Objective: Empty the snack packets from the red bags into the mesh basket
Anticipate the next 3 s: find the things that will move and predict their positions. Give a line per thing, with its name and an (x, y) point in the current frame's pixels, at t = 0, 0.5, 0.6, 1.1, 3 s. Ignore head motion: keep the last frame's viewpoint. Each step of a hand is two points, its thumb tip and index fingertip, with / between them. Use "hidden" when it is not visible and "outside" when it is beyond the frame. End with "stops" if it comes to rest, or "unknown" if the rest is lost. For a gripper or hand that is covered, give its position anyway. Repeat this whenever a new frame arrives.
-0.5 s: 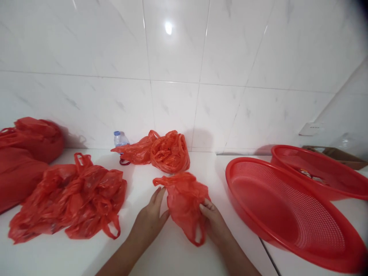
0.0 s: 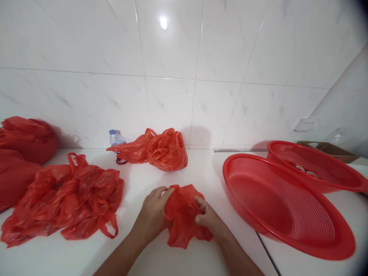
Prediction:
thin red plastic bag: (185, 215) (174, 192) (173, 193) (179, 197) (178, 207)
left hand: (172, 211)/(176, 193) (147, 191)/(144, 193) (146, 191)/(145, 191) (137, 188)/(137, 185) unknown
right hand: (195, 218)/(186, 201) (205, 198)/(202, 196) (208, 192)/(204, 189) (212, 187)/(209, 187) (189, 213)/(194, 190)

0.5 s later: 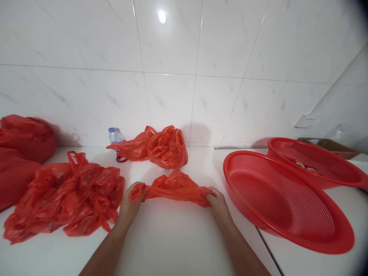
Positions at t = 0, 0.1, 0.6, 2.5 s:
thin red plastic bag: (175, 189) (173, 190) (179, 194) (179, 204)
left hand: (148, 188)/(145, 191) (147, 188)/(145, 188) (138, 185)/(137, 183) unknown
right hand: (205, 195)/(203, 193) (208, 189)/(204, 186) (212, 184)/(210, 184) (190, 210)/(194, 187)

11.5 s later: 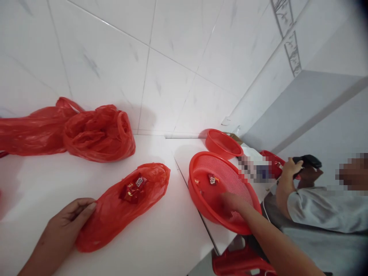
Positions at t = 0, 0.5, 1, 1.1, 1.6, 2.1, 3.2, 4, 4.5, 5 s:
thin red plastic bag: (122, 205) (125, 204) (125, 204) (125, 204) (120, 210) (127, 206) (119, 200) (140, 208) (134, 210) (127, 211)
small bunch of red snack packets: (213, 181) (211, 177) (208, 172) (205, 168) (103, 219) (106, 225) (106, 225) (106, 225) (106, 225) hidden
left hand: (97, 204)/(95, 205) (98, 203)/(96, 205) (96, 204)/(95, 208) (95, 204)/(95, 208) (91, 205)/(90, 210) (88, 226)/(77, 209) (105, 123)/(99, 107) outside unknown

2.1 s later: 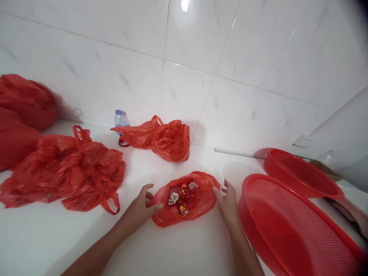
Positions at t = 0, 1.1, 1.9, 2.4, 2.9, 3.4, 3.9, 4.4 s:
thin red plastic bag: (184, 199) (191, 190) (199, 205) (194, 203) (189, 202) (187, 187) (185, 190) (185, 191)
left hand: (162, 201)/(156, 187) (199, 134)/(198, 123) (136, 176)/(133, 147) unknown
right hand: (215, 187)/(225, 179) (232, 182)/(236, 190) (246, 206)/(251, 180) unknown

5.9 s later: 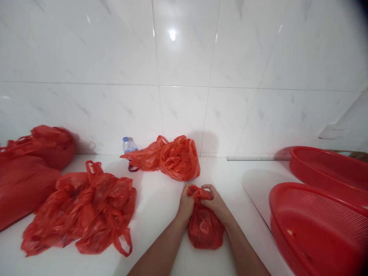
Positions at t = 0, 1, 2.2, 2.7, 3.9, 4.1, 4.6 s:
thin red plastic bag: (205, 222) (207, 223) (213, 227) (209, 233) (65, 202) (68, 201) (61, 197)
left hand: (200, 193)/(196, 188) (204, 199)/(204, 198) (205, 265)/(205, 249) (210, 261)/(199, 214) (79, 201)/(84, 187) (80, 202)/(80, 184) (191, 217)/(192, 204)
right hand: (200, 201)/(202, 189) (212, 192)/(208, 188) (225, 187)/(222, 186) (204, 195)/(198, 196) (207, 192)/(203, 189) (206, 193)/(203, 190) (204, 207)/(203, 201)

